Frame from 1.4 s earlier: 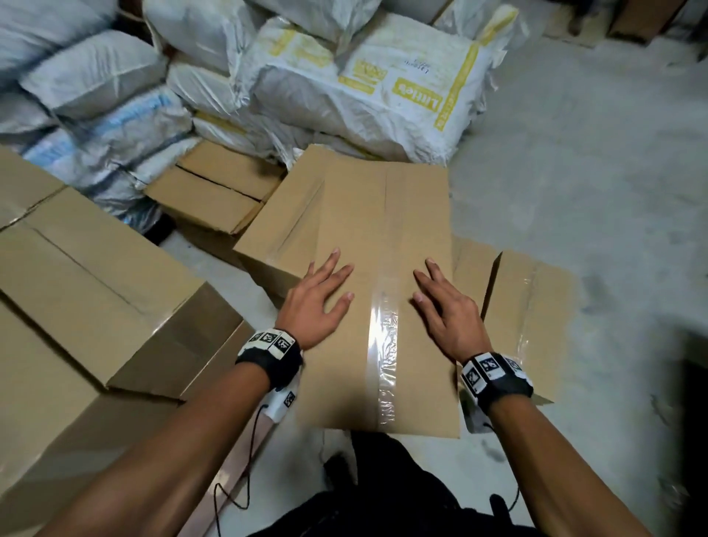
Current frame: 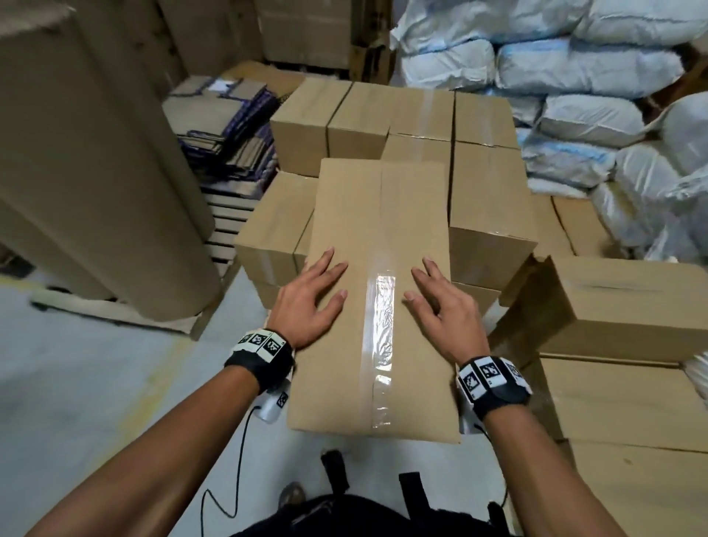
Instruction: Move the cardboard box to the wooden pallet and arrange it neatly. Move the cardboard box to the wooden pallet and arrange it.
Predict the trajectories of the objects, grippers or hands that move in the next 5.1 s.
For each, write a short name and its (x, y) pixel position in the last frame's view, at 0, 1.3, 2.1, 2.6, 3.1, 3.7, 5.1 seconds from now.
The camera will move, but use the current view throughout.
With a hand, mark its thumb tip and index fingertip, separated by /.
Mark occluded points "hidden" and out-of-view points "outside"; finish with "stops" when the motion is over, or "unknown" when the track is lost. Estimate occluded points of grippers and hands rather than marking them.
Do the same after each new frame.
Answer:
taped brown cardboard box: (378, 293) (341, 215) (362, 230) (359, 221) (362, 214) (364, 209) (356, 196)
left hand: (344, 290)/(345, 260) (293, 149)/(297, 136) (322, 171)/(325, 162) (309, 186)/(312, 175) (310, 182)/(315, 172) (305, 189)/(313, 178) (340, 362)/(352, 361)
right hand: (409, 292)/(416, 267) (322, 146)/(336, 140) (341, 177)/(351, 168) (326, 211)/(349, 184) (330, 207)/(351, 185) (329, 208)/(349, 186) (373, 425)/(379, 424)

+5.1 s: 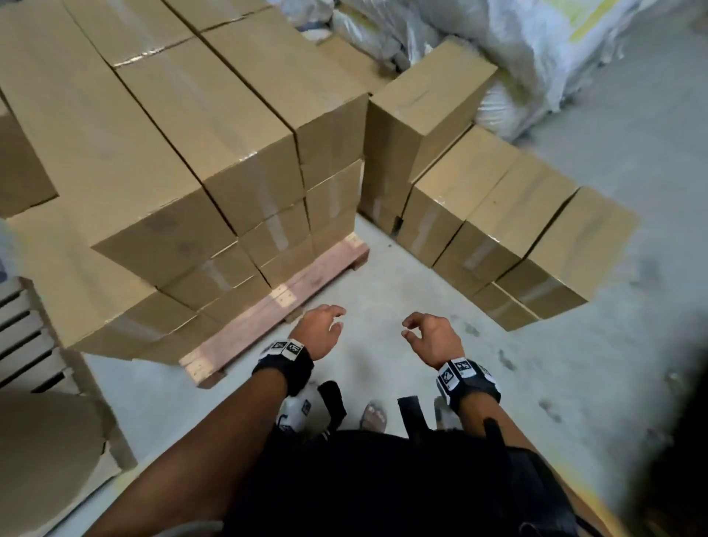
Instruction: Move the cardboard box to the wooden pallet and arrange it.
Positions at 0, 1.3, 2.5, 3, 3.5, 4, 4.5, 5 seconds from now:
taped brown cardboard box: (429, 105) (429, 105) (427, 106) (431, 122) (430, 124) (439, 117) (463, 113) (466, 151)
left hand: (339, 321)/(343, 311) (416, 120)/(419, 118) (409, 85)/(405, 71) (414, 101)/(413, 85) (424, 103)/(418, 88) (429, 92)/(425, 75) (457, 86)/(449, 61) (469, 131)/(459, 100)
right hand: (404, 331)/(405, 326) (456, 139)/(457, 138) (444, 87)/(455, 83) (447, 110)/(454, 95) (448, 98)/(449, 88) (459, 89)/(464, 76) (496, 84)/(500, 64) (514, 125)/(512, 100)

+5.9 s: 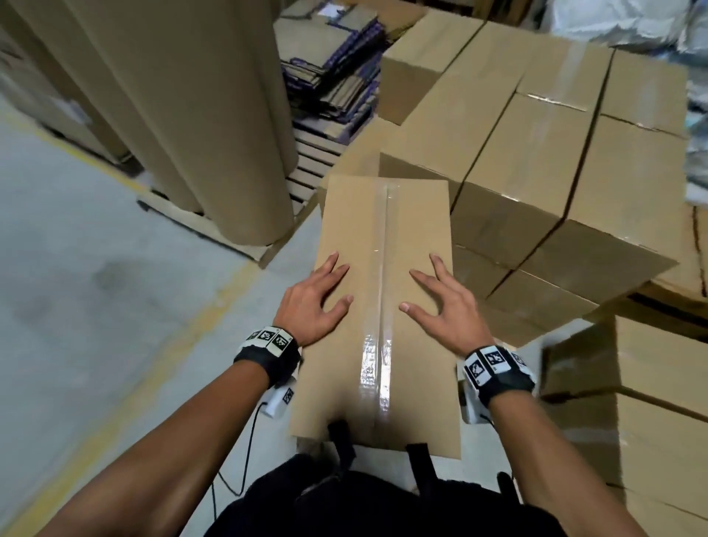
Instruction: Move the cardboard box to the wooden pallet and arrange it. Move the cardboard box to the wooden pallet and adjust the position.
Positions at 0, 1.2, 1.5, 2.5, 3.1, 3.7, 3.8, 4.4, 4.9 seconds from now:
taped brown cardboard box: (382, 304) (326, 111) (346, 102) (377, 104) (371, 97) (373, 98) (373, 98) (371, 104) (371, 104)
left hand: (349, 296)/(347, 261) (304, 86)/(307, 74) (328, 79)/(334, 67) (356, 95)/(363, 87) (333, 130)/(337, 115) (326, 140)/(336, 118) (326, 139)/(336, 117) (312, 171)/(319, 171) (282, 245)/(289, 253)
right hand: (404, 305)/(413, 270) (336, 89)/(350, 77) (355, 82)/(371, 71) (379, 115)/(396, 104) (367, 156)/(394, 130) (371, 157)/(393, 131) (371, 158)/(393, 132) (360, 184)/(366, 178) (306, 295)/(318, 295)

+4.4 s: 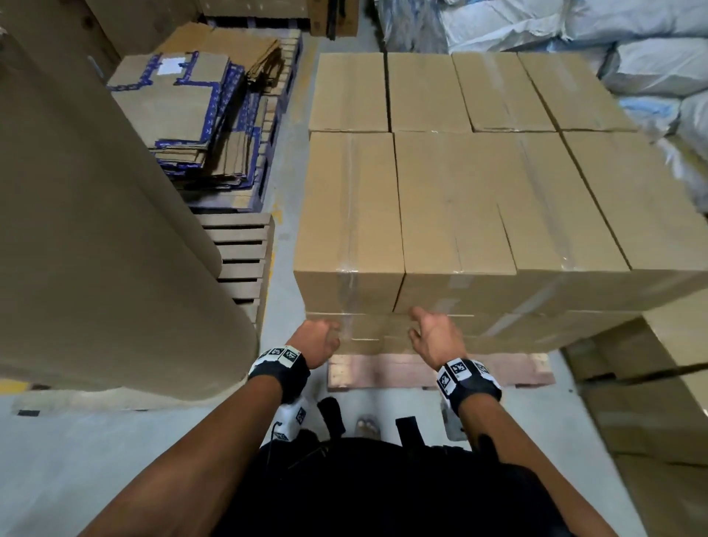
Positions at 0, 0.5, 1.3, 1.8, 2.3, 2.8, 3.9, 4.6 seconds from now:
left hand: (336, 337)/(339, 327) (367, 475)/(367, 465) outside outside outside outside outside outside
right hand: (412, 330)/(410, 315) (444, 531)/(452, 514) outside outside outside outside outside outside

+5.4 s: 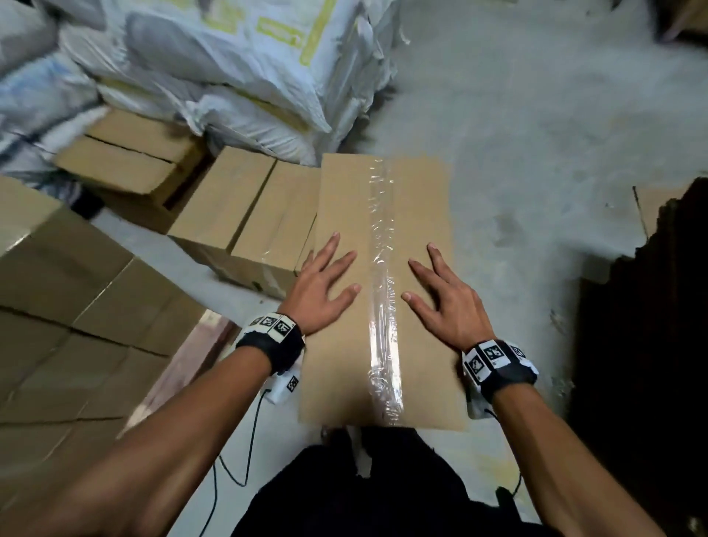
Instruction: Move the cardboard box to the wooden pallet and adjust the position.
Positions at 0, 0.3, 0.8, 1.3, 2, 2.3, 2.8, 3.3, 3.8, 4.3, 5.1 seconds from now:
taped brown cardboard box: (383, 288) (328, 307) (177, 380) outside outside outside outside outside outside outside outside
left hand: (359, 284)/(354, 248) (295, 313)/(277, 270) (113, 416)/(56, 373) outside outside outside outside outside outside outside outside
right hand: (407, 294)/(414, 260) (355, 306)/(352, 262) (195, 362)/(165, 305) outside outside outside outside outside outside outside outside

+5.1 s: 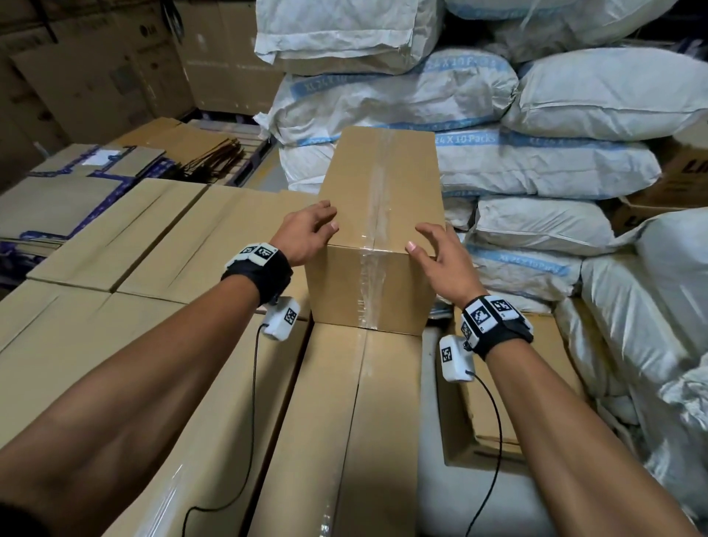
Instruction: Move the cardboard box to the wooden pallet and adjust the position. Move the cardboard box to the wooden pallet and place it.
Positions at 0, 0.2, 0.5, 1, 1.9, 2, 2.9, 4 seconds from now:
taped brown cardboard box: (377, 216) (379, 207) (380, 205) (378, 209) (378, 237) (378, 237) hidden hidden
left hand: (336, 227)/(333, 212) (338, 217)/(335, 205) (341, 217)/(338, 210) (337, 221)/(333, 209) (345, 352)/(350, 330) (362, 419)/(373, 395) outside outside
right hand: (408, 243)/(415, 228) (410, 235)/(415, 220) (415, 235)/(420, 220) (412, 240)/(416, 225) (411, 380)/(411, 359) (422, 449)/(418, 427) outside outside

